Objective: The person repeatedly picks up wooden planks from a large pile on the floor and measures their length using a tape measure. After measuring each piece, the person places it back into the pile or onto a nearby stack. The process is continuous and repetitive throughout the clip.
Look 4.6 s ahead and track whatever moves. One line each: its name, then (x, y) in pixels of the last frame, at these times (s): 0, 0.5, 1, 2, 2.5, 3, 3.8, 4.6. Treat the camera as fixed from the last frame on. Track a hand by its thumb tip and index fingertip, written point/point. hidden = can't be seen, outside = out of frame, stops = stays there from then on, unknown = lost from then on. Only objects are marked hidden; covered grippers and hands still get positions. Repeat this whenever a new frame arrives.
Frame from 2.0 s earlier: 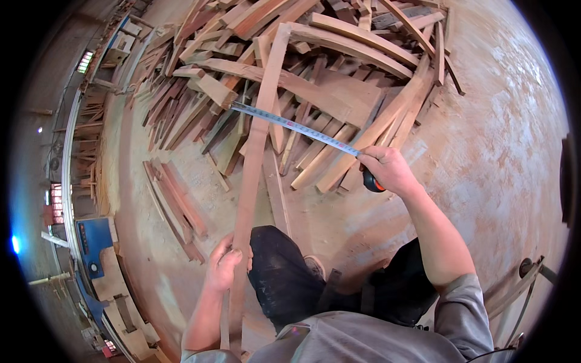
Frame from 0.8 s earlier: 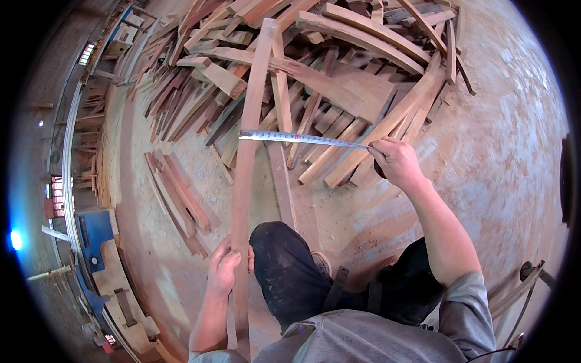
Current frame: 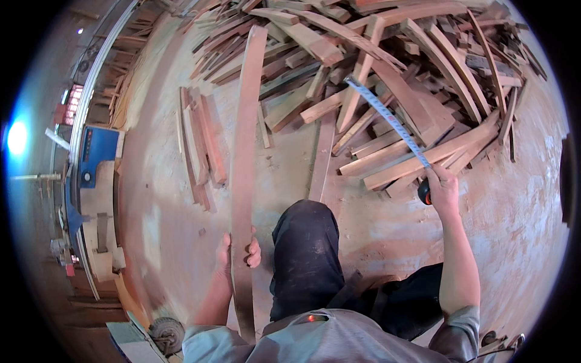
black and orange tape measure: (426, 189) (433, 195) (444, 205) (450, 221) (439, 219) stops
long thin reddish plank: (242, 172) (234, 215) (208, 178) (214, 159) stops
dark cracked plank: (322, 154) (322, 154) (322, 154) (322, 154) (295, 200) (268, 216) (251, 196) (240, 186)
left hand: (223, 233)/(252, 229) (239, 236)/(242, 235) (204, 170)/(190, 167) (303, 204)/(297, 196) (285, 236)/(288, 235) (268, 253)/(268, 255) (246, 188)/(260, 182) (239, 171)/(254, 168)
right hand: (429, 170)/(426, 171) (437, 175)/(434, 181) (450, 184)/(447, 193) (460, 198)/(451, 204) (447, 197)/(439, 205) (449, 194)/(442, 204) (451, 198)/(444, 208) (446, 199)/(440, 208)

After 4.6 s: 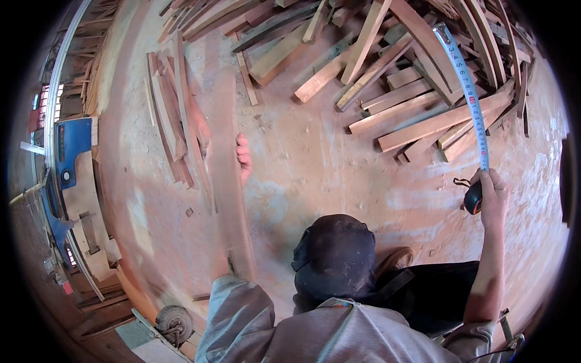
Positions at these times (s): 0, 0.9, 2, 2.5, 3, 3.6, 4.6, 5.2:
black and orange tape measure: (474, 196) (462, 195) (457, 190) (451, 193) (431, 221) (445, 236) (451, 209) (456, 208)
dark cracked plank: (227, 172) (247, 162) (210, 218) (219, 256) (221, 250) stops
short pale narrow plank: (322, 79) (322, 79) (322, 79) (322, 79) (322, 79) (316, 86) (297, 134) (308, 134)
left hand: (221, 139)/(240, 133) (252, 164)/(250, 161) (226, 226)/(226, 220) (226, 249)/(220, 246) (274, 115)/(258, 101) (287, 128)/(281, 122) (279, 201)/(294, 199) (293, 205)/(278, 196)
right hand: (482, 172)/(475, 182) (467, 172)/(461, 182) (460, 165)/(457, 179) (452, 172)/(450, 177) (428, 207)/(429, 203) (444, 221)/(445, 218) (452, 188)/(448, 192) (457, 186)/(454, 191)

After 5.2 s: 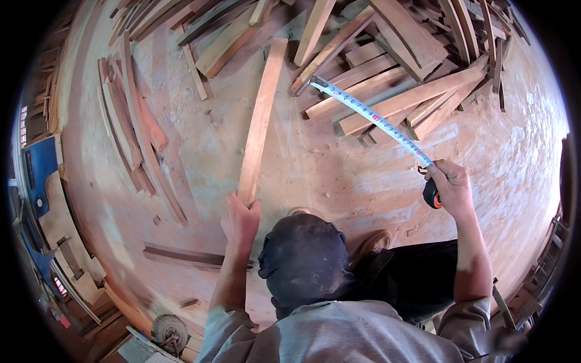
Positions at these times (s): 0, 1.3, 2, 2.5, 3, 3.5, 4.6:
black and orange tape measure: (432, 192) (373, 161) (431, 225) (424, 211) (427, 202) (425, 210) (429, 204)
thick pale wooden plank: (315, 27) (315, 27) outside (296, 65) (259, 117) (251, 127) (269, 109)
left hand: (254, 202)/(238, 194) (237, 310)/(228, 312) (318, 31)/(299, 19) (277, 115)/(277, 116) (252, 143)/(277, 145) (239, 151)/(274, 148) (258, 160)/(254, 144)
right hand: (431, 169)/(428, 175) (362, 148)/(367, 149) (427, 207)/(427, 203) (420, 193)/(421, 191) (423, 181)/(423, 180) (421, 189)/(422, 188) (426, 183)/(426, 182)

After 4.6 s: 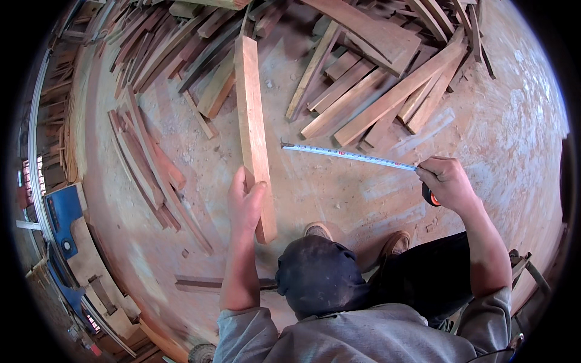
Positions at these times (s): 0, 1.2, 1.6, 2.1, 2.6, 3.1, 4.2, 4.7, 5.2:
black and orange tape measure: (430, 193) (422, 191) (421, 187) (425, 181) (393, 182) (416, 289) (36, 223) outside outside
thick pale wooden plank: (253, 138) (286, 141) (280, 155) (225, 183) (174, 254) (160, 317) hidden hidden hidden
left hand: (262, 183)/(257, 170) (283, 196)/(268, 170) (267, 194)/(275, 180) (231, 197)/(247, 193) (194, 247)/(196, 241) (203, 327)/(201, 311) unknown
right hand: (422, 173)/(423, 172) (412, 172)/(414, 170) (413, 166)/(414, 167) (420, 155)/(420, 163) (378, 156)/(382, 169) (402, 257)/(406, 271) (34, 118)/(40, 139) unknown

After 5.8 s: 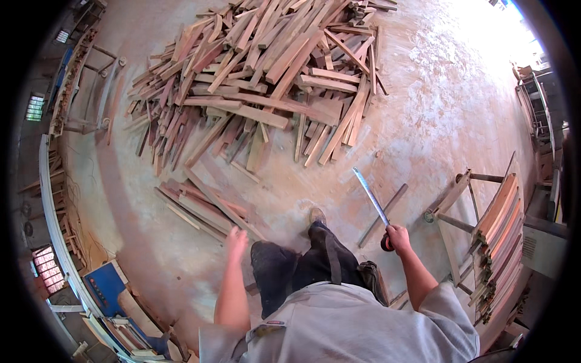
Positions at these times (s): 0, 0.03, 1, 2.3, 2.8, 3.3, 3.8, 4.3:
black and orange tape measure: (388, 242) (388, 242) (371, 228) (400, 193) (369, 214) (355, 227) (360, 222) (370, 219)
flat reddish-brown plank: (287, 56) (287, 56) (288, 57) (265, 191) (208, 211) stops
wide tan wooden plank: (254, 113) (254, 113) (254, 113) (254, 113) (254, 113) (254, 113) (249, 136) (256, 162)
left hand: (244, 232)/(239, 227) (248, 224)/(243, 218) (277, 80)/(266, 70) (265, 194)/(272, 195) (241, 230)/(231, 230) (273, 128)/(271, 137) (262, 153)/(262, 155) (271, 197)/(277, 195)
right hand: (388, 228)/(386, 232) (389, 228)/(387, 233) (376, 217)/(372, 223) (395, 179)/(395, 185) (365, 203)/(367, 208) (352, 215)/(352, 223) (357, 212)/(356, 218) (363, 208)/(364, 215)

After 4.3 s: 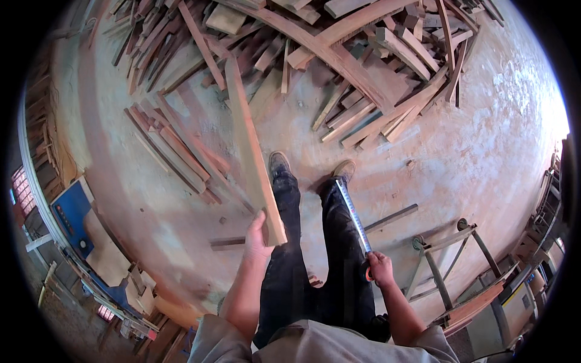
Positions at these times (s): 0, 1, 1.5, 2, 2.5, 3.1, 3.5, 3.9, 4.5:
black and orange tape measure: (369, 272) (371, 269) (370, 253) (357, 179) (349, 165) (340, 159) (341, 169) (354, 209) (393, 207)
wide tan wooden plank: (252, 154) (229, 163) (227, 174) (231, 212) (228, 215) (219, 219) (215, 216) (201, 225) (213, 296)
left hand: (260, 213)/(271, 207) (233, 209)/(255, 202) (242, 248)/(246, 246) (234, 320)/(242, 302) (230, 329)/(241, 312) (226, 331)/(238, 315) (237, 317)/(222, 302) (240, 314)/(220, 303) (243, 314)/(253, 305)
right hand: (369, 255)/(366, 262) (372, 251)/(368, 257) (371, 234)/(369, 240) (344, 161)/(349, 161) (337, 149)/(343, 148) (326, 145)/(333, 145) (331, 149)/(337, 152) (348, 188)/(350, 193) (383, 188)/(385, 193)

